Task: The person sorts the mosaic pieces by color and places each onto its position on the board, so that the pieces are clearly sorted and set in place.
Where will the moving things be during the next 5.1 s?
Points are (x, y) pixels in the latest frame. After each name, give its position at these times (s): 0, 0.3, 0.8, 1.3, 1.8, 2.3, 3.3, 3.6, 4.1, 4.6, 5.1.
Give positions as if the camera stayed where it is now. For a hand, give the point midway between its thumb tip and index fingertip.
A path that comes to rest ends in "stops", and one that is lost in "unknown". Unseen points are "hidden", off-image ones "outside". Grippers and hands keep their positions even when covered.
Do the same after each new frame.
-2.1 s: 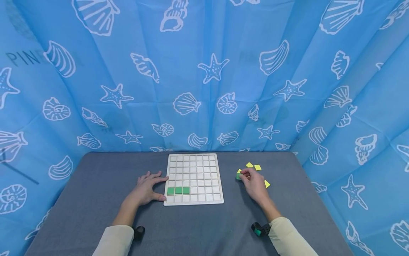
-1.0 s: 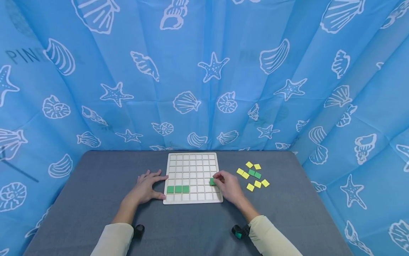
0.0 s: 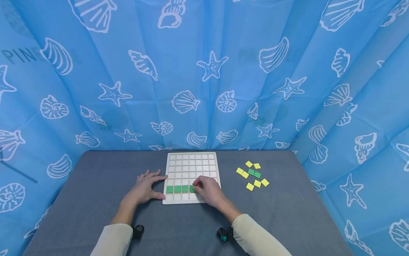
right hand: (197, 187) (197, 187) (197, 187) (200, 179) (205, 178) (217, 174) (241, 168) (248, 168) (256, 170) stops

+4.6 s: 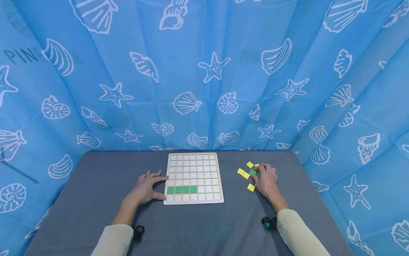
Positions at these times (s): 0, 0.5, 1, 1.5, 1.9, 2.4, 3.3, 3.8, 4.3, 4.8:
green square mosaic tile: (252, 172) (253, 171) (248, 174) (237, 174) (228, 178) (217, 184) (201, 189) stops
right hand: (257, 173) (258, 172) (253, 171) (242, 173) (233, 177) (221, 181) (206, 187) (205, 188) (208, 178) (213, 172)

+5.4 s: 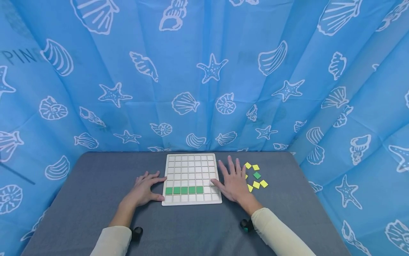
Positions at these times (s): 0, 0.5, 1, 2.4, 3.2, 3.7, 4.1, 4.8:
green square mosaic tile: (257, 176) (257, 176) hidden (257, 177) (244, 175) (233, 177) (222, 180) (209, 187)
right hand: (220, 171) (232, 169) (247, 167) (262, 176) (249, 173) (237, 176) (226, 179) (213, 186)

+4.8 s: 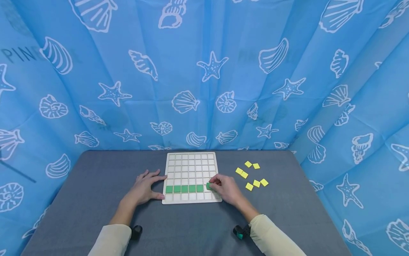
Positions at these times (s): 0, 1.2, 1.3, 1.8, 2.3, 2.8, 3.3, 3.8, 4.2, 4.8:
right hand: (213, 185) (211, 181) (211, 178) (217, 174) (225, 171) (234, 169) (241, 169) (243, 171) (242, 174) (240, 171)

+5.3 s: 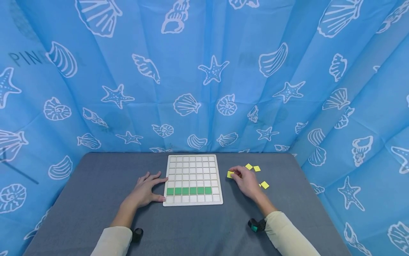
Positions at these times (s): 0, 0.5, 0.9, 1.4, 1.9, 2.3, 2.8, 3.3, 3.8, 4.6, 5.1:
yellow square mosaic tile: (230, 174) (224, 177) (218, 180) (207, 186) (197, 190) (189, 192) (181, 194) (173, 197) (169, 199) stops
right hand: (234, 173) (228, 175) (222, 179) (211, 184) (201, 188) (194, 190) (185, 193) (177, 196) (174, 198) (178, 188) (184, 184)

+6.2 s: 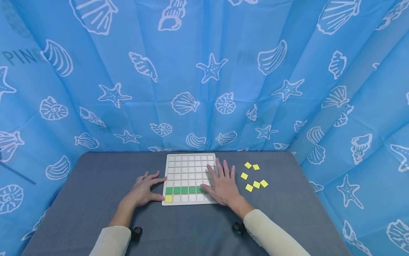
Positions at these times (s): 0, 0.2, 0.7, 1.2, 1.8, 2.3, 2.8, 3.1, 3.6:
yellow square mosaic tile: (244, 176) (244, 176) (244, 176) (244, 176) (244, 176) (243, 177) (235, 177) (229, 177) (218, 181)

